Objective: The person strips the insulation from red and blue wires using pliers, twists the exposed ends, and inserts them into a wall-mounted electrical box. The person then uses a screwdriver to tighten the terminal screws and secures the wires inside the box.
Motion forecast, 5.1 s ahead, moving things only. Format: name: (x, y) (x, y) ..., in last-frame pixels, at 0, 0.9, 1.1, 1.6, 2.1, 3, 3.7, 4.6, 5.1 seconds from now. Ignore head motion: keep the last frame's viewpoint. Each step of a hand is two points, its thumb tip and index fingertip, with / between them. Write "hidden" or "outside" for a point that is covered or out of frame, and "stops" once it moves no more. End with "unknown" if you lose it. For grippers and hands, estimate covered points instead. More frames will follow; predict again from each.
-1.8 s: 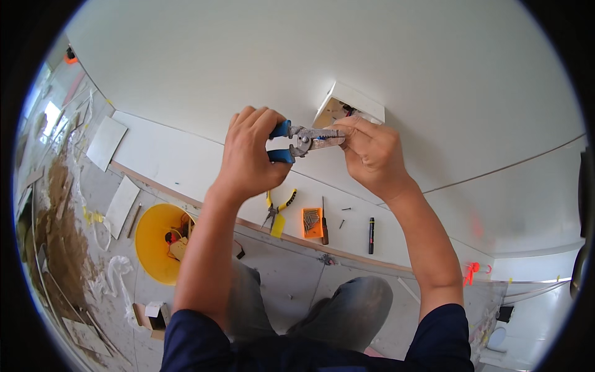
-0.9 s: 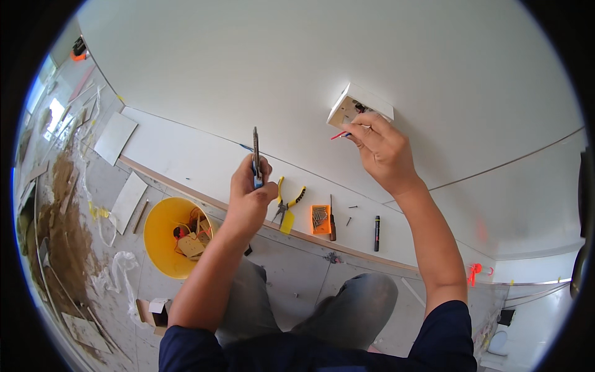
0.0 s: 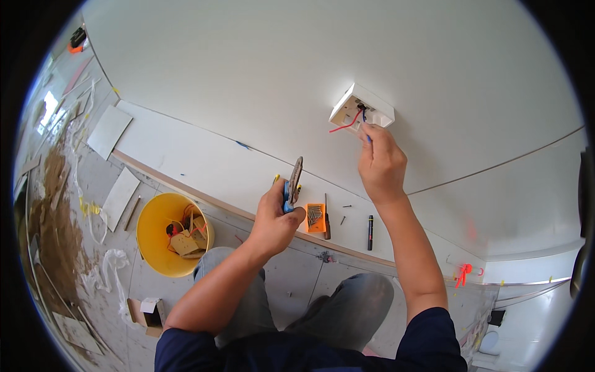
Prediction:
blue-handled wire stripper: (292, 191) (279, 188) (298, 200) (304, 168) (323, 163) (334, 144) stops
blue electrical wire: (365, 126) (359, 111) stops
left hand: (293, 210)/(290, 203) (297, 198)/(295, 197) (309, 195)/(311, 217) (310, 181)/(305, 173) (326, 179)/(320, 161) (338, 163)/(326, 154) (338, 164)/(326, 155) (338, 164)/(326, 156) (334, 162)/(325, 163)
right hand: (364, 134)/(364, 126) (355, 150)/(355, 137) (353, 136)/(345, 125) (343, 125)/(340, 117) (355, 126)/(345, 118) stops

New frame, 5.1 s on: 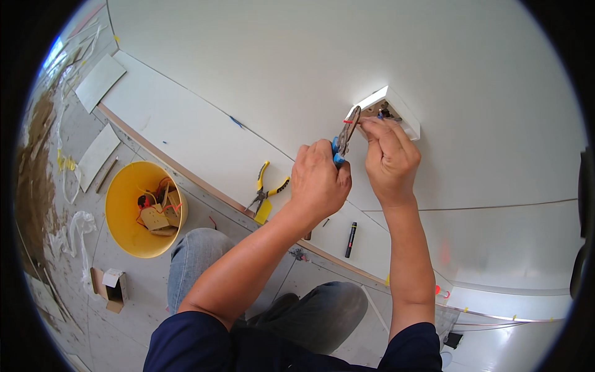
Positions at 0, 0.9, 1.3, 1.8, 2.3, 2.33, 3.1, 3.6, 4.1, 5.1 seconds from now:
blue-handled wire stripper: (341, 145) (334, 126) (338, 147) (347, 162) (344, 159) (343, 159) (335, 153) (340, 155) (338, 153) (311, 173)
red electrical wire: (357, 122) (368, 130) (360, 126) (360, 129) (361, 129) (360, 130) (361, 128) (358, 128) (379, 134) (379, 134)
left hand: (336, 163)/(326, 162) (324, 130)/(322, 106) (340, 166)/(327, 157) (361, 199)/(356, 192) (357, 191)/(354, 183) (358, 190)/(354, 182) (340, 178)/(334, 172) (350, 181)/(349, 179) (345, 174)/(339, 173) (321, 193)/(317, 183)
right hand: (370, 127)/(366, 122) (377, 133)/(370, 120) (370, 126)/(365, 122) (369, 128)/(363, 123) (366, 128)/(360, 122) (366, 128)/(360, 122) (367, 126)/(361, 122) (367, 127)/(359, 122) (364, 176)/(354, 162) (333, 192)/(329, 179)

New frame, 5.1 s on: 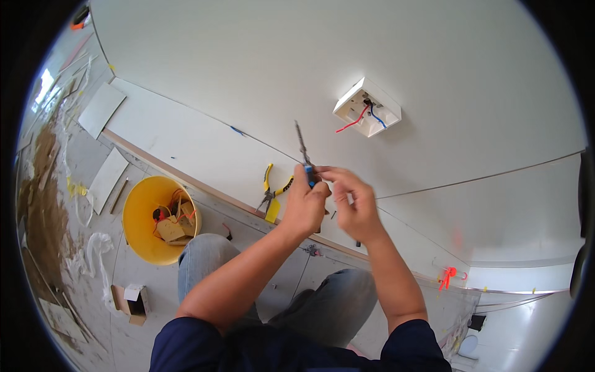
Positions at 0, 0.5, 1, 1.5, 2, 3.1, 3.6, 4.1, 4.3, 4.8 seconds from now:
blue-handled wire stripper: (308, 167) (337, 167) (347, 147) (349, 148) (350, 152) (289, 156) (316, 212) (289, 185) (284, 178) (286, 187)
red electrical wire: (355, 122) (350, 123) (342, 120) (342, 119) (344, 119) (352, 118) stops
left hand: (320, 185)/(315, 177) (342, 191)/(335, 182) (357, 177)/(343, 168) (356, 176)/(343, 170) (356, 176)/(350, 177) (319, 158)/(321, 161) (320, 229)/(313, 235) (286, 202)/(268, 194) (280, 193)/(264, 180) (162, 180)/(153, 174)
right hand: (329, 182)/(324, 170) (358, 126)/(352, 114) (360, 120)/(355, 115) (358, 118)/(356, 113) (361, 121)/(353, 111) (319, 177)/(303, 155) (365, 185)/(347, 183) (382, 196)/(369, 192) (384, 197)/(374, 193) (369, 193)/(360, 191)

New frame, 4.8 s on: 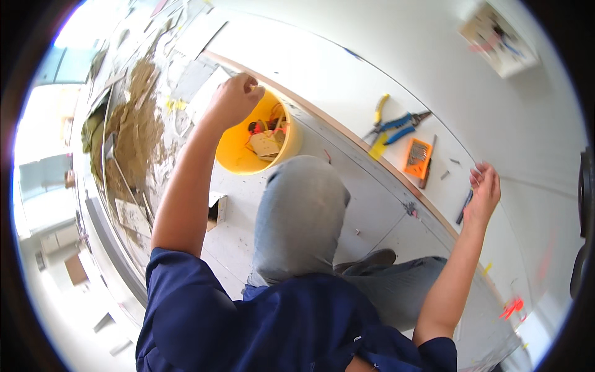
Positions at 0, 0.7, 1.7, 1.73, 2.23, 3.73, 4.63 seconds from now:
white socket faceplate: hidden hidden (243, 123) (244, 115) (328, 91) stops
white socket module: hidden hidden hidden hidden hidden (252, 146) (343, 142)
left hand: (263, 92)/(255, 87) (279, 160)/(279, 159) (234, 120)/(233, 120) (233, 109)/(232, 110) (323, 84)/(318, 81) (240, 151)/(241, 136) (305, 146)/(308, 139)
right hand: (490, 167)/(481, 161) (468, 172)/(458, 172) (458, 176)/(448, 178) (457, 175)/(447, 177) (455, 175)/(446, 177) (444, 173)/(435, 175) (376, 135)/(358, 128)

